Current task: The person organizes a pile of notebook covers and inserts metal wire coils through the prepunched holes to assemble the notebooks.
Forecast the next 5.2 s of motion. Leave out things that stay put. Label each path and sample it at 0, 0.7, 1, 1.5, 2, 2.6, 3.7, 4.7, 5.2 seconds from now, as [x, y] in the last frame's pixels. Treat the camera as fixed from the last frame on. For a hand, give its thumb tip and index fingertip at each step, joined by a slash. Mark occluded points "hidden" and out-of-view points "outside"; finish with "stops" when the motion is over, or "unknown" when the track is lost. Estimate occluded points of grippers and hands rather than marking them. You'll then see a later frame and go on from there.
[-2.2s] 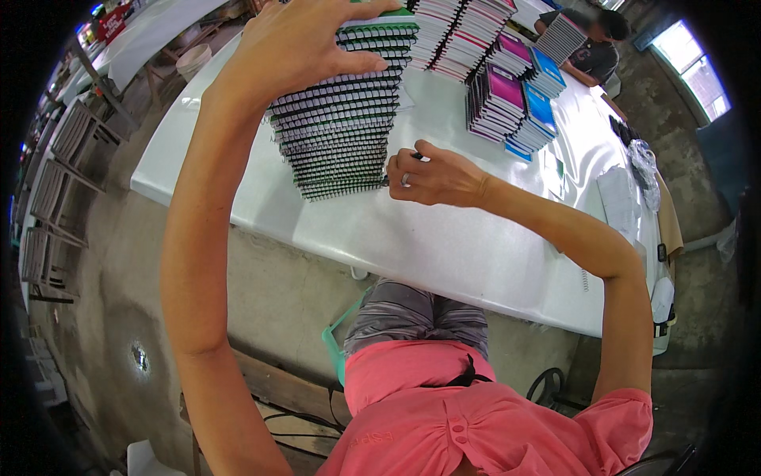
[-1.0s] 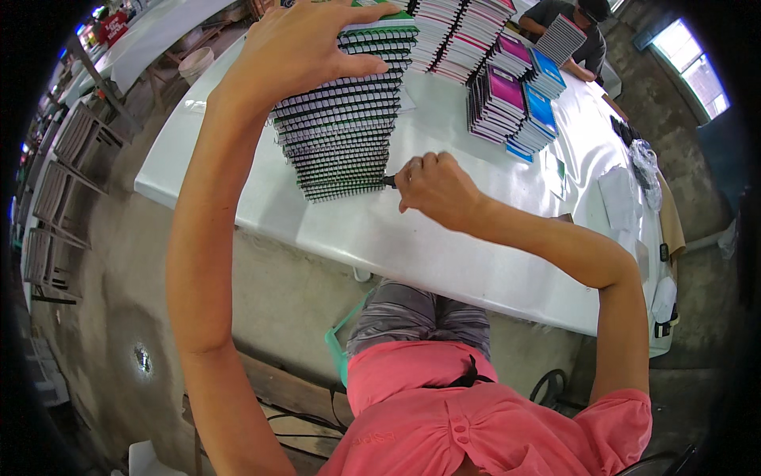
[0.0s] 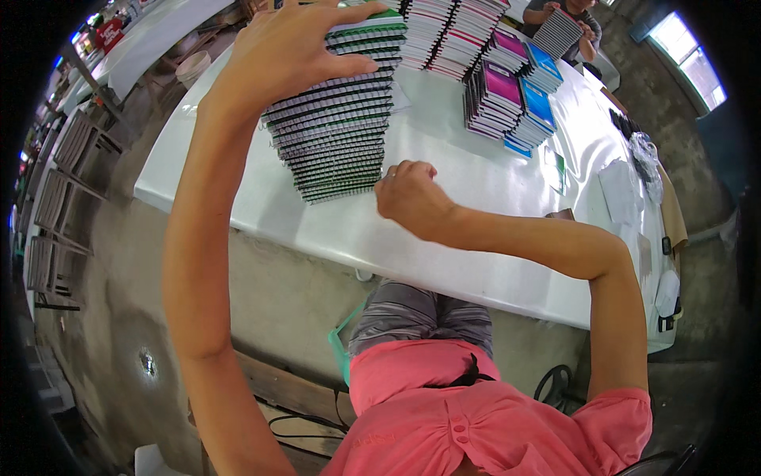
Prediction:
stack of green spiral notebooks: [334, 118] [334, 118] [334, 118] [334, 118] [334, 118] [308, 105] [343, 130] [382, 120] [339, 122]
blue-handled wire cutters: [383, 184] [400, 169] [397, 176] [434, 191] [487, 207] stops
left hand: [384, 71]/[393, 12] [374, 73]/[370, 20] [377, 69]/[371, 19] [365, 69]/[381, 9] [345, 65]/outside [298, 198]/[301, 197] [284, 111]/[317, 113] [288, 14]/[342, 54] [278, 154]/[283, 140]
right hand: [404, 195]/[409, 189] [422, 165]/[403, 173] [419, 173]/[405, 175] [436, 208]/[439, 183] [395, 96]/[369, 118] [374, 102]/[349, 142] [327, 251]/[343, 220] [300, 238]/[282, 215] [494, 133]/[458, 124]

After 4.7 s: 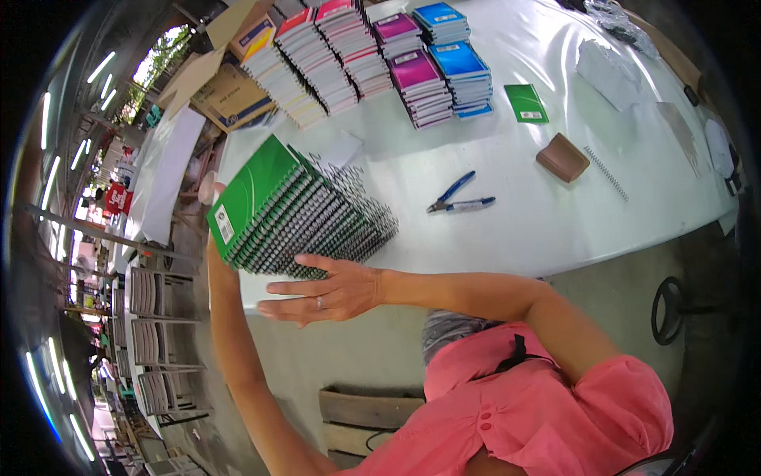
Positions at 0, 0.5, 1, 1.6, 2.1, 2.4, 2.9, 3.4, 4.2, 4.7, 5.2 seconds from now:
stack of green spiral notebooks: [297, 212] [299, 210] [294, 214] [290, 215] [267, 212] [280, 212] [297, 208] [282, 218] stops
blue-handled wire cutters: [459, 198] [459, 198] [459, 198] [459, 198] [459, 198] [459, 198] [459, 198] [447, 213] [481, 238] [336, 220] [311, 217]
left hand: [202, 183]/[260, 169] [279, 252]/[281, 237] [290, 258]/[301, 244] [296, 251]/[302, 237] [160, 213]/[187, 178] [228, 154]/[257, 139] [230, 164]/[245, 144] [305, 184]/[302, 136] [306, 188]/[306, 173] [294, 163]/[335, 125] [293, 156]/[345, 116]
right hand: [300, 315]/[267, 314] [407, 136]/[388, 143] [356, 190]/[353, 201] [341, 195]/[339, 212] [307, 288]/[271, 260] [250, 276]/[221, 249] [247, 264]/[217, 247] [455, 221]/[448, 201] [483, 257]/[477, 224] [338, 184]/[327, 249] [317, 163]/[295, 244]

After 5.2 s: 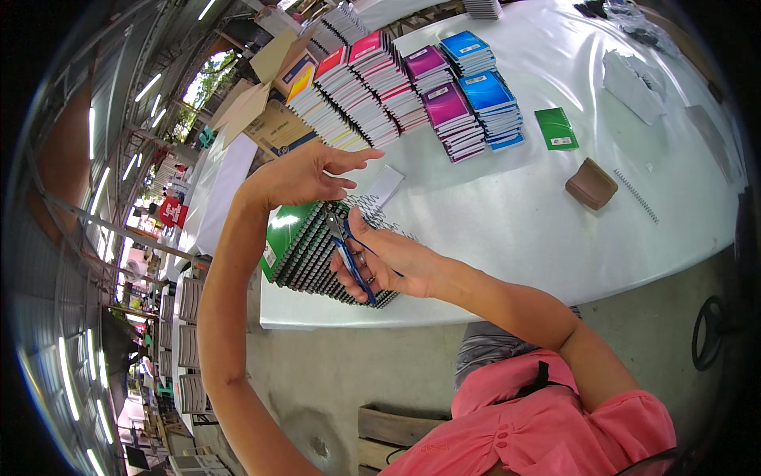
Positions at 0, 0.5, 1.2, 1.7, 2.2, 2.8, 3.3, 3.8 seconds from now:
blue-handled wire cutters: [348, 250] [344, 240] [353, 252] [362, 245] [364, 258] [370, 258] stops
left hand: [337, 195]/[380, 160] [339, 194]/[378, 159] [342, 202]/[379, 166] [357, 207]/[398, 164] [357, 209]/[399, 168] [360, 213]/[402, 170] [363, 215]/[409, 176] [364, 214]/[408, 181]
right hand: [355, 204]/[337, 270] [351, 203]/[339, 264] [359, 218]/[347, 279] [371, 215]/[355, 271] [373, 217]/[348, 278] [379, 222]/[358, 276] stops

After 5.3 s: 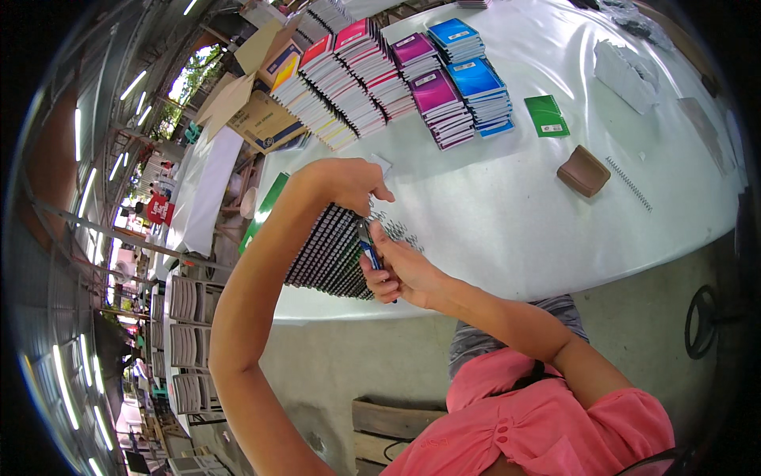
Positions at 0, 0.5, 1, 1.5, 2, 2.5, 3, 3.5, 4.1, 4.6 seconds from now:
blue-handled wire cutters: [371, 252] [376, 254] [376, 258] [382, 267] [386, 271] [395, 278] [397, 284] [395, 273] [401, 279] [400, 280]
left hand: [357, 215]/[382, 198] [362, 217]/[385, 203] [365, 221]/[384, 208] [370, 225]/[394, 214] [376, 229]/[394, 215] [383, 236]/[399, 224] [389, 241]/[402, 226] [391, 239]/[403, 222] [388, 234]/[400, 225] [392, 242]/[406, 221]
right hand: [379, 220]/[369, 272] [380, 228]/[364, 275] [386, 227]/[371, 276] [392, 232]/[373, 279] [393, 236]/[373, 282] [401, 244]/[383, 289] [402, 254]/[388, 299] [400, 246]/[394, 290] [407, 246]/[391, 291] [407, 247]/[392, 292]

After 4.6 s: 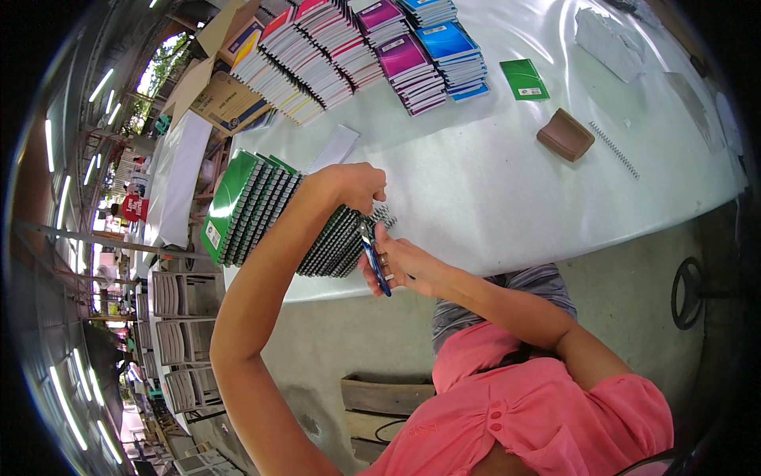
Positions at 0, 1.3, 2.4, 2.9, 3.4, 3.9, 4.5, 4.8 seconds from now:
blue-handled wire cutters: [373, 253] [379, 254] [383, 260] [383, 254] stops
left hand: [363, 214]/[377, 191] [362, 206]/[373, 201] [372, 216]/[379, 203] [374, 218]/[385, 207] [373, 214]/[387, 205] [378, 214]/[382, 212] stops
right hand: [378, 218]/[365, 267] [382, 220]/[369, 266] [387, 226]/[375, 271] [386, 227]/[381, 270] [388, 226]/[376, 271] [394, 228]/[381, 272] [391, 226]/[388, 268] [391, 227]/[389, 268]

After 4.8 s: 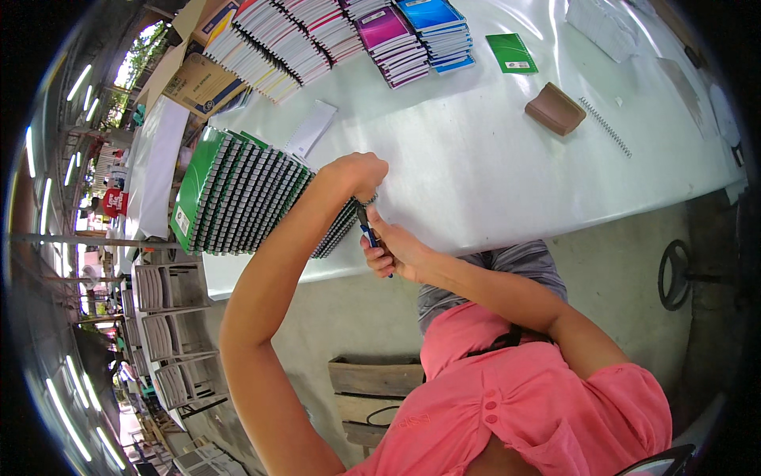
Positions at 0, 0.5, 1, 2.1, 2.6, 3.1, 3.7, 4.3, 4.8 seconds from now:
blue-handled wire cutters: [370, 234] [372, 243] [370, 239] [373, 234] [376, 238] [372, 231] [375, 233] [463, 152] [463, 152]
bunch of black wire coil offcuts: hidden hidden hidden hidden hidden hidden hidden [365, 123] [341, 181]
left hand: [360, 193]/[366, 187] [360, 192]/[369, 184] [359, 189]/[367, 182] [358, 184]/[366, 178] [358, 186]/[371, 178] [360, 183]/[367, 177] [366, 182]/[374, 175] [389, 135]/[390, 91] [371, 175]/[350, 119]
right hand: [372, 203]/[371, 246] [375, 204]/[362, 251] [371, 202]/[364, 247] [372, 199]/[364, 245] [375, 202]/[366, 249] [375, 199]/[370, 242] [377, 201]/[374, 242] [395, 223]/[366, 162] [397, 201]/[383, 193]

